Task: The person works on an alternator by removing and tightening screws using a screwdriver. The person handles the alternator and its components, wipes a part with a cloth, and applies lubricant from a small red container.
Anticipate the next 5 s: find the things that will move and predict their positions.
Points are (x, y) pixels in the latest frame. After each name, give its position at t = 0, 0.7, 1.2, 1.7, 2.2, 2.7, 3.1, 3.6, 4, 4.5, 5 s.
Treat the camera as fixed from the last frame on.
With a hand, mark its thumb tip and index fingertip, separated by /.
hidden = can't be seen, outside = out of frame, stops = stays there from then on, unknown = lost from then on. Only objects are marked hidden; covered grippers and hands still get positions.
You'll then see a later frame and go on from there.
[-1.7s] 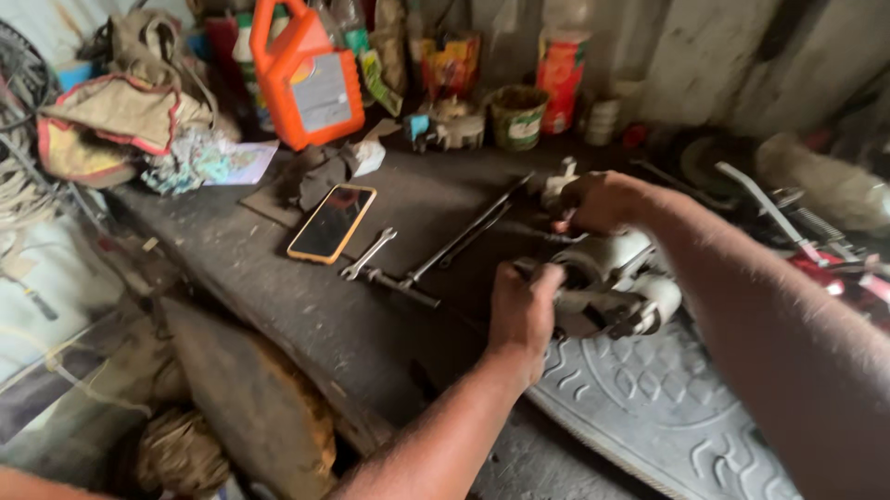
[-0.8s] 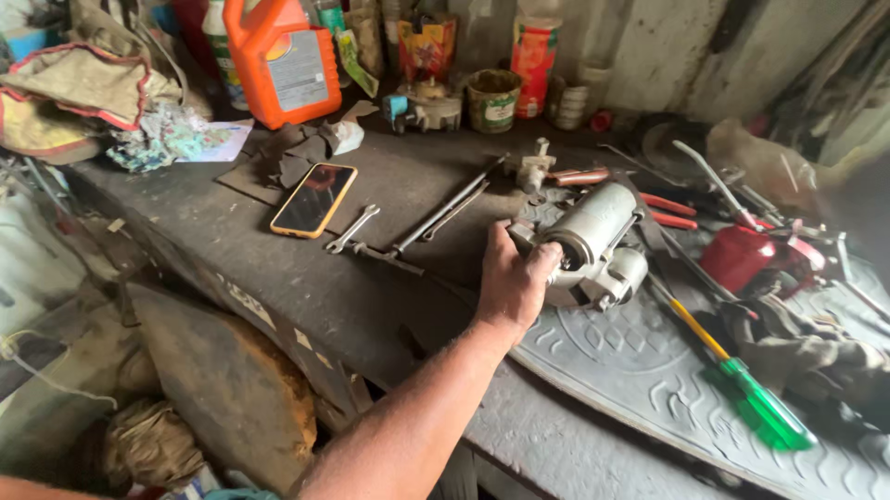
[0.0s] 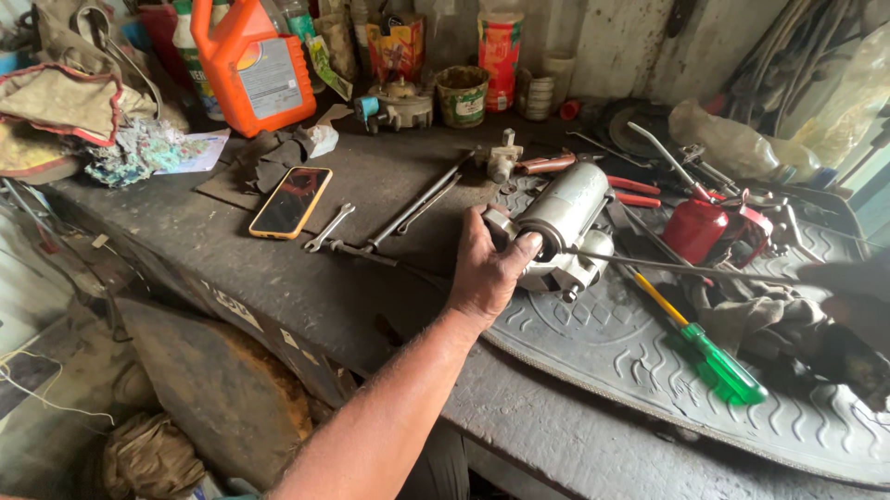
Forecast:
silver metal alternator (starter motor): (559, 231) (556, 233) (562, 230) (573, 236) (553, 229) (550, 230) (547, 227) (544, 226) (554, 229) (576, 244) (597, 265)
long screwdriver with reddish-brown handle: (765, 279) (704, 209) (712, 190) (728, 247) (660, 134) (679, 176) (701, 293) (664, 146) (686, 293) (770, 261) (851, 322)
left hand: (533, 238)/(508, 213) (530, 238)/(508, 214) (530, 237)/(510, 212) (540, 237)/(523, 210) (508, 224)/(500, 209) (517, 213)/(502, 199) (495, 205)/(495, 206) (502, 218)/(493, 209) (508, 223)/(496, 212) (580, 265)/(535, 256) (575, 251)/(504, 214)
right hand: (758, 347)/(749, 312) (736, 190)/(727, 191) (725, 184)/(721, 180) (725, 241)/(722, 230) (660, 203)/(657, 183) (653, 242)/(662, 230) (615, 275)/(638, 275) (604, 203)/(654, 185) (614, 286)/(632, 278) (725, 280)/(738, 274) (741, 279)/(758, 273)

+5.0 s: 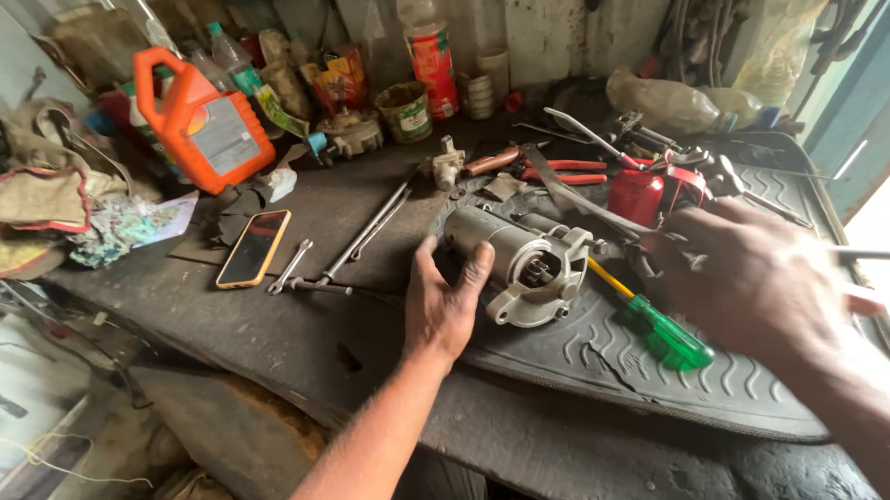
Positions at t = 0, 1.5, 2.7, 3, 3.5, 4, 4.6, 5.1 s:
long screwdriver with reddish-brown handle: (751, 271) (609, 144) (613, 142) (614, 142) (642, 157) (630, 151) (593, 154) (614, 160)
left hand: (485, 254)/(428, 229) (505, 252)/(518, 199) (511, 276)/(529, 221) (513, 281)/(533, 221) (513, 281)/(533, 219) (508, 278)/(530, 221) (508, 284)/(530, 223) (510, 273)/(532, 218)
right hand: (646, 249)/(665, 239) (599, 205)/(645, 156) (628, 224)/(644, 195) (595, 211)/(641, 164) (622, 219)/(647, 183) (620, 199)/(648, 154) (583, 211)/(628, 165) (624, 203)/(635, 158)

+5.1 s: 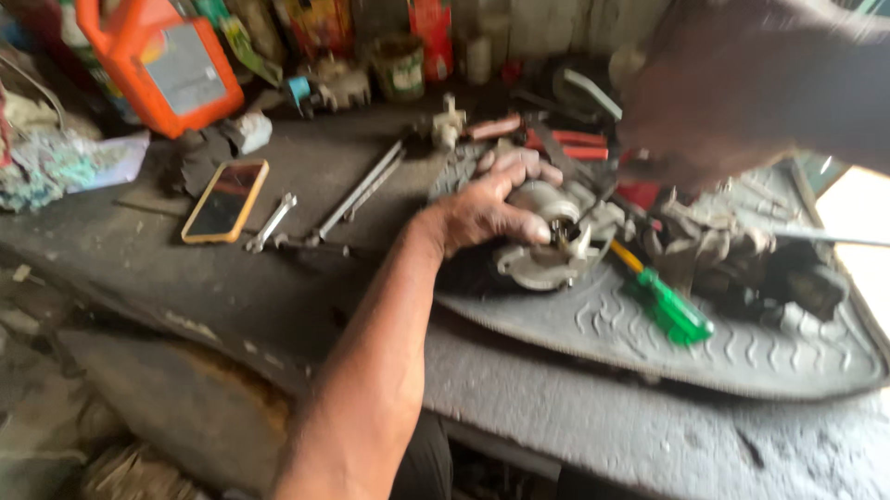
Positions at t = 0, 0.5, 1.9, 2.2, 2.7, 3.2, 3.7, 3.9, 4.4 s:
long screwdriver with reddish-brown handle: (661, 128) (732, 158) (696, 98) (656, 108) (685, 120) (723, 97) (687, 117) (750, 159) (664, 106)
right hand: (666, 175)/(682, 129) (659, 199)/(678, 189) (681, 162)/(717, 115) (628, 182)/(677, 129) (649, 182)/(678, 144) (671, 172)/(696, 134) (670, 168)/(716, 135) (677, 209)/(707, 198) (696, 172)/(683, 123)

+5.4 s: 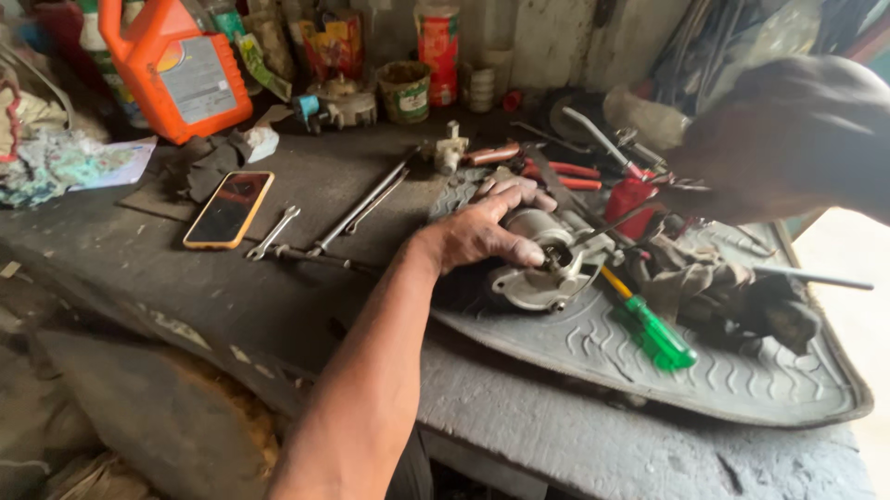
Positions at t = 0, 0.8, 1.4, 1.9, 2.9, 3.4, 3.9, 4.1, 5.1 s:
long screwdriver with reddish-brown handle: (702, 160) (666, 158) (669, 147) (692, 175) (674, 159) (629, 133) (610, 130) (610, 130) (618, 131)
left hand: (534, 271)/(552, 215) (536, 269)/(554, 212) (534, 265)/(551, 210) (533, 264)/(550, 210) (540, 267)/(556, 215) (546, 268)/(558, 224) (543, 266)/(563, 238) (545, 266)/(564, 235) (532, 260)/(566, 222)
right hand: (680, 198)/(712, 173) (668, 211)/(672, 178) (661, 204)/(699, 170) (641, 215)/(667, 198) (637, 226)/(665, 196) (590, 180)/(626, 162) (620, 134)/(688, 26) (603, 122)/(664, 1) (648, 69)/(603, 114)

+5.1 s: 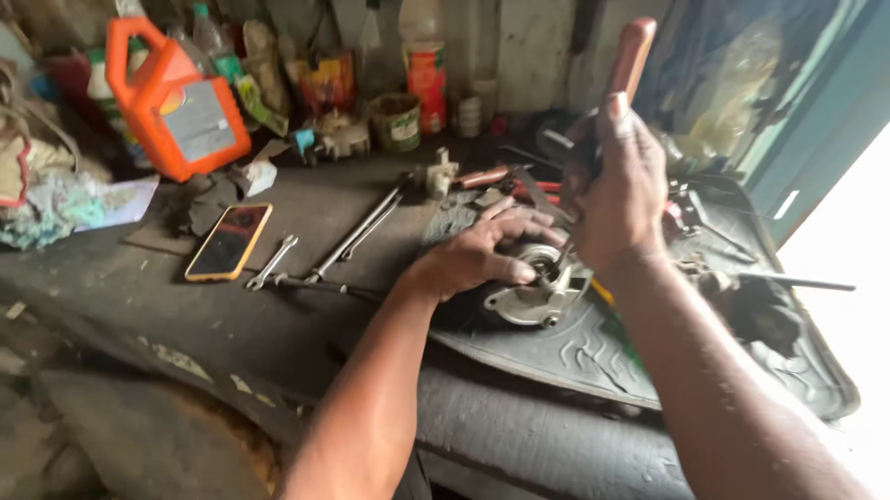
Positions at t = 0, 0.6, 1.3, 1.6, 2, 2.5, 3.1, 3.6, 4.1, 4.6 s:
silver metal alternator (starter motor): (533, 275) (537, 271) (542, 234) (533, 238) (538, 237) (541, 235) (530, 228) stops
long screwdriver with reddish-brown handle: (598, 156) (625, 141) (616, 118) (603, 124) (606, 149) (655, 121) (664, 160) (673, 152) (636, 121) (650, 93)
small red oil can with spout: (583, 233) (583, 233) (583, 233) (583, 233) (583, 233) (583, 233) (583, 233) (583, 233) (585, 163) (537, 130)
left hand: (524, 279)/(557, 241) (536, 286)/(562, 241) (546, 269)/(546, 198) (527, 232)/(528, 207) (524, 231)/(527, 204) (533, 232)/(536, 202) (518, 227)/(523, 198) stops
right hand: (621, 98)/(582, 140) (662, 87)/(605, 118) (645, 60)/(608, 101) (652, 45)/(601, 82) (674, 57)/(621, 82) (722, 66)/(655, 98) (772, 117)/(706, 129) (636, 180)/(655, 169) (619, 138)/(626, 132) (684, 31)/(662, 65)

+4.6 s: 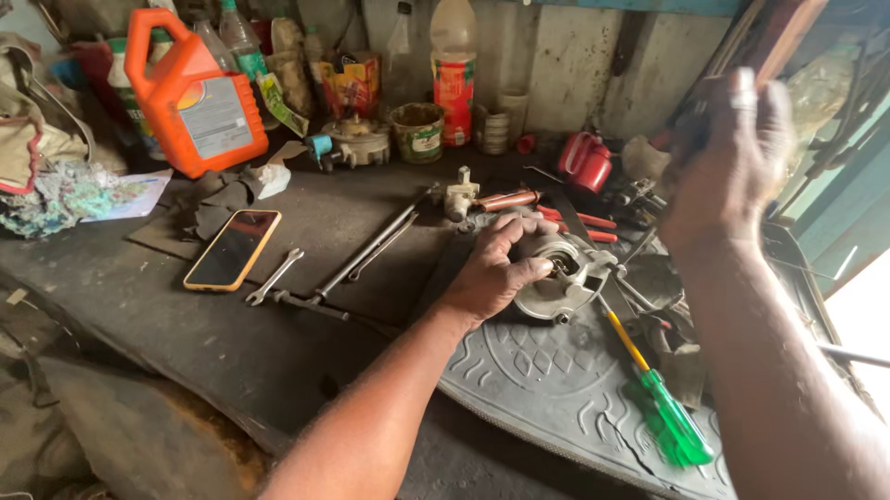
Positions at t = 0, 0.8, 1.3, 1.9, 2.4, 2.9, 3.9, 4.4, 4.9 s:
long screwdriver with reddish-brown handle: (709, 139) (654, 159) (630, 162) (655, 171) (662, 168) (649, 168) (661, 173) (644, 171) (658, 169)
right hand: (758, 73)/(726, 108) (676, 88)/(661, 119) (641, 101)/(637, 132) (693, 95)/(676, 125) (724, 91)/(675, 117) (686, 96)/(652, 128) (714, 95)/(673, 126) (677, 101)/(649, 131) (721, 98)/(676, 124)

